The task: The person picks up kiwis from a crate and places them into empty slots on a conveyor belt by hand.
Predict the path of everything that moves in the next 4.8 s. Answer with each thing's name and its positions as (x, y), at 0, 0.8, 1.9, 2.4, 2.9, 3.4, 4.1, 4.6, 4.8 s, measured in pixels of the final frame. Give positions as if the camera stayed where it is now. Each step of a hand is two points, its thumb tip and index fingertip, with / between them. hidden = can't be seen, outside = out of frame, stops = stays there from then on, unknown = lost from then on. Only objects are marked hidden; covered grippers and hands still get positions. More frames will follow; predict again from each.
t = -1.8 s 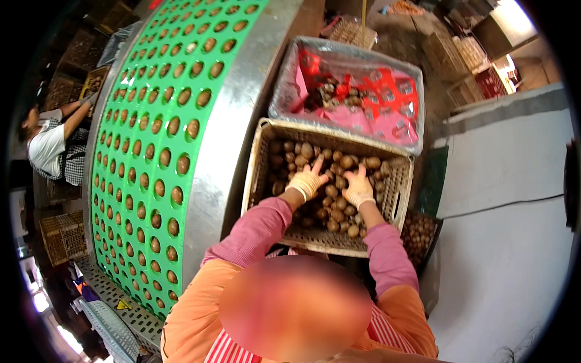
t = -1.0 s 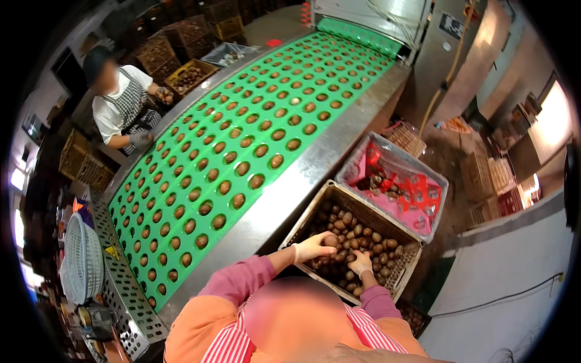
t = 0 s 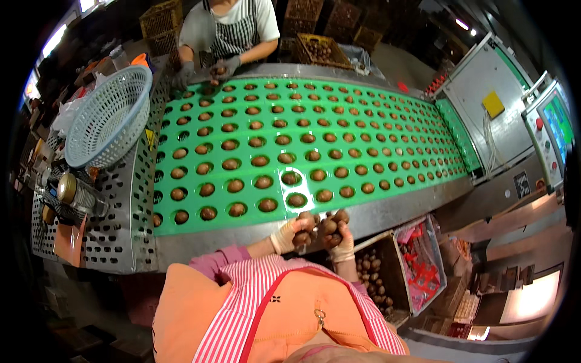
handful of brown kiwis: (305, 230) (285, 216) (264, 219) (205, 191) (211, 176) (216, 156) hidden hidden hidden
handful of brown kiwis: (333, 228) (320, 216) (294, 217) (269, 185) (242, 168) hidden hidden hidden hidden
left hand: (307, 220)/(304, 229) (283, 206)/(283, 214) (267, 210)/(270, 218) (213, 201)/(210, 186) (214, 184)/(211, 174) (219, 162)/(222, 153) (237, 153)/(241, 150) (284, 249)/(298, 238) (296, 264)/(310, 248)
right hand: (344, 225)/(339, 220) (331, 214)/(313, 206) (308, 215)/(298, 205) (266, 183)/(270, 173) (246, 171)/(242, 164) (249, 160)/(241, 145) (220, 231)/(222, 221) (308, 292)/(324, 292) (303, 284)/(323, 284)

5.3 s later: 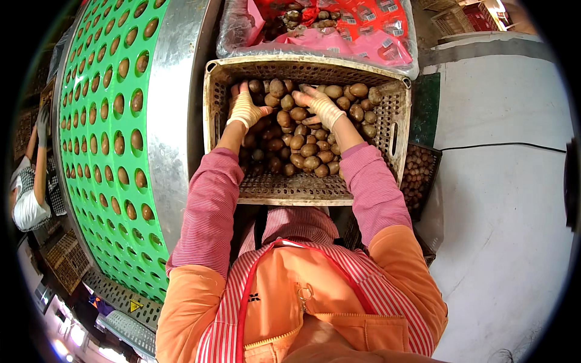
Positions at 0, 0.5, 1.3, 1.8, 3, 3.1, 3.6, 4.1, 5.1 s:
double handful of brown kiwis: (283, 100) (284, 104) (275, 131) (149, 252) (115, 234) (121, 236) hidden hidden hidden
left hand: (271, 113)/(249, 80) (282, 121)/(271, 81) (279, 156)/(264, 106) (166, 255)/(139, 240) (122, 236)/(116, 234) (130, 236)/(123, 235) (174, 255)/(167, 249) (164, 261)/(151, 255) (168, 224)/(151, 213)
right hand: (296, 95)/(306, 86) (291, 83)/(292, 94) (289, 104)/(272, 111) (134, 240)/(149, 232) (115, 221)/(110, 215) (114, 218)/(109, 213) (158, 239)/(151, 234) (192, 227)/(187, 218) (338, 155)/(345, 125)

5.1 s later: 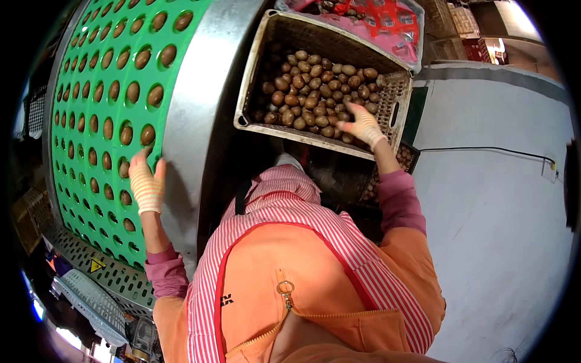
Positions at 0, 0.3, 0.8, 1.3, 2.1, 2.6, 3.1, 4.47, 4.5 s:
double handful of brown kiwis: (300, 114) (300, 114) (298, 113) (297, 111) (290, 97) (236, 69) (140, 246) (118, 242) (117, 245)
left hand: (163, 162)/(148, 146) (282, 92)/(275, 75) (285, 106)/(272, 100) (288, 118)/(275, 91) (295, 115)/(284, 79) (251, 93)/(215, 50) (146, 239)/(128, 242) (99, 245)/(98, 238) (101, 246)/(99, 240)
right hand: (339, 123)/(346, 101) (311, 115)/(318, 102) (307, 104)/(309, 109) (307, 100)/(298, 110) (296, 74)/(281, 88) (240, 34)/(219, 63) (122, 244)/(133, 243) (143, 240)/(131, 242) (142, 241)/(128, 244)

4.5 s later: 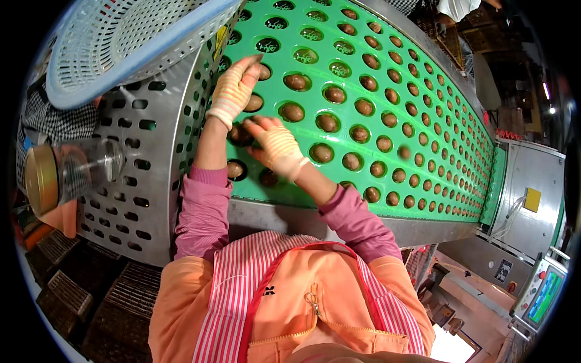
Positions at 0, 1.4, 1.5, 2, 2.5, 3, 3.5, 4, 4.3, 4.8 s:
left hand: (254, 66)/(256, 58) (309, 51)/(310, 42) (279, 57)/(277, 43) (226, 129)/(231, 110) (304, 174)/(311, 157) (317, 192)/(320, 173) (312, 192)/(314, 173) (379, 243)/(391, 231) (377, 251)/(380, 245) (372, 251)/(370, 239)
right hand: (253, 149)/(249, 123) (359, 218)/(370, 212) (360, 218)/(370, 212) (353, 212)/(365, 207) (361, 242)/(366, 234) (371, 288)/(369, 291) (372, 275)/(366, 274) (361, 260)/(365, 260) (367, 276)/(364, 277) (363, 270)/(359, 275)

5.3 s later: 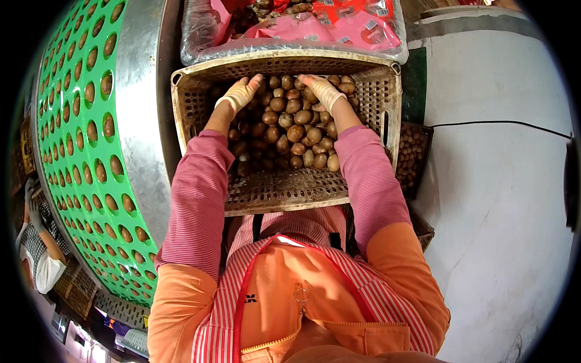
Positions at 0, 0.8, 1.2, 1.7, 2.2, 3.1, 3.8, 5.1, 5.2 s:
double handful of brown kiwis: (283, 100) (281, 105) (282, 108) (281, 103) (281, 106) (268, 141) (270, 170) (176, 290) (172, 289)
left hand: (266, 77)/(250, 77) (269, 79)/(275, 81) (281, 101)/(269, 77) (284, 87)/(265, 77) (280, 99)/(266, 82) (269, 135)/(244, 114) (273, 171)/(247, 145) (169, 293)/(162, 286) (169, 295)/(162, 287)
right hand: (300, 75)/(308, 78) (293, 76)/(283, 90) (293, 76)/(286, 92) (287, 75)/(281, 88) (289, 84)/(279, 94) (270, 115)/(258, 129) (277, 147)/(261, 161) (172, 294)/(166, 286) (170, 290)/(161, 282)

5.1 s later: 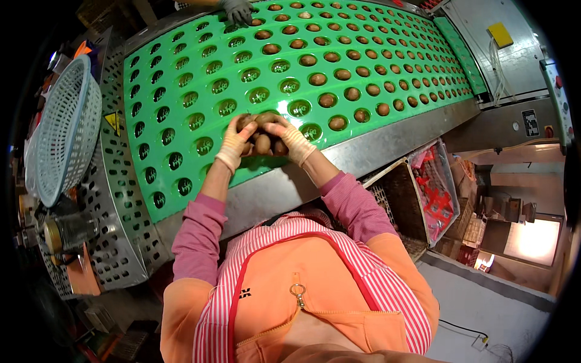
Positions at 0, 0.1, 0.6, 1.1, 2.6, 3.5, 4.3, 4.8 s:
double handful of brown kiwis: (262, 134) (255, 129) (275, 84) hidden hidden hidden hidden hidden
left hand: (260, 120)/(253, 111) (245, 120)/(240, 111) (264, 81)/(261, 75) (241, 77)/(240, 77) (231, 108)/(232, 96) (231, 84)/(229, 78) (237, 134)/(236, 121) (264, 94)/(263, 85)
right hand: (274, 123)/(269, 117) (271, 122)/(272, 109) (285, 82)/(292, 75) (291, 76)/(301, 64) (330, 144)/(337, 136) stops

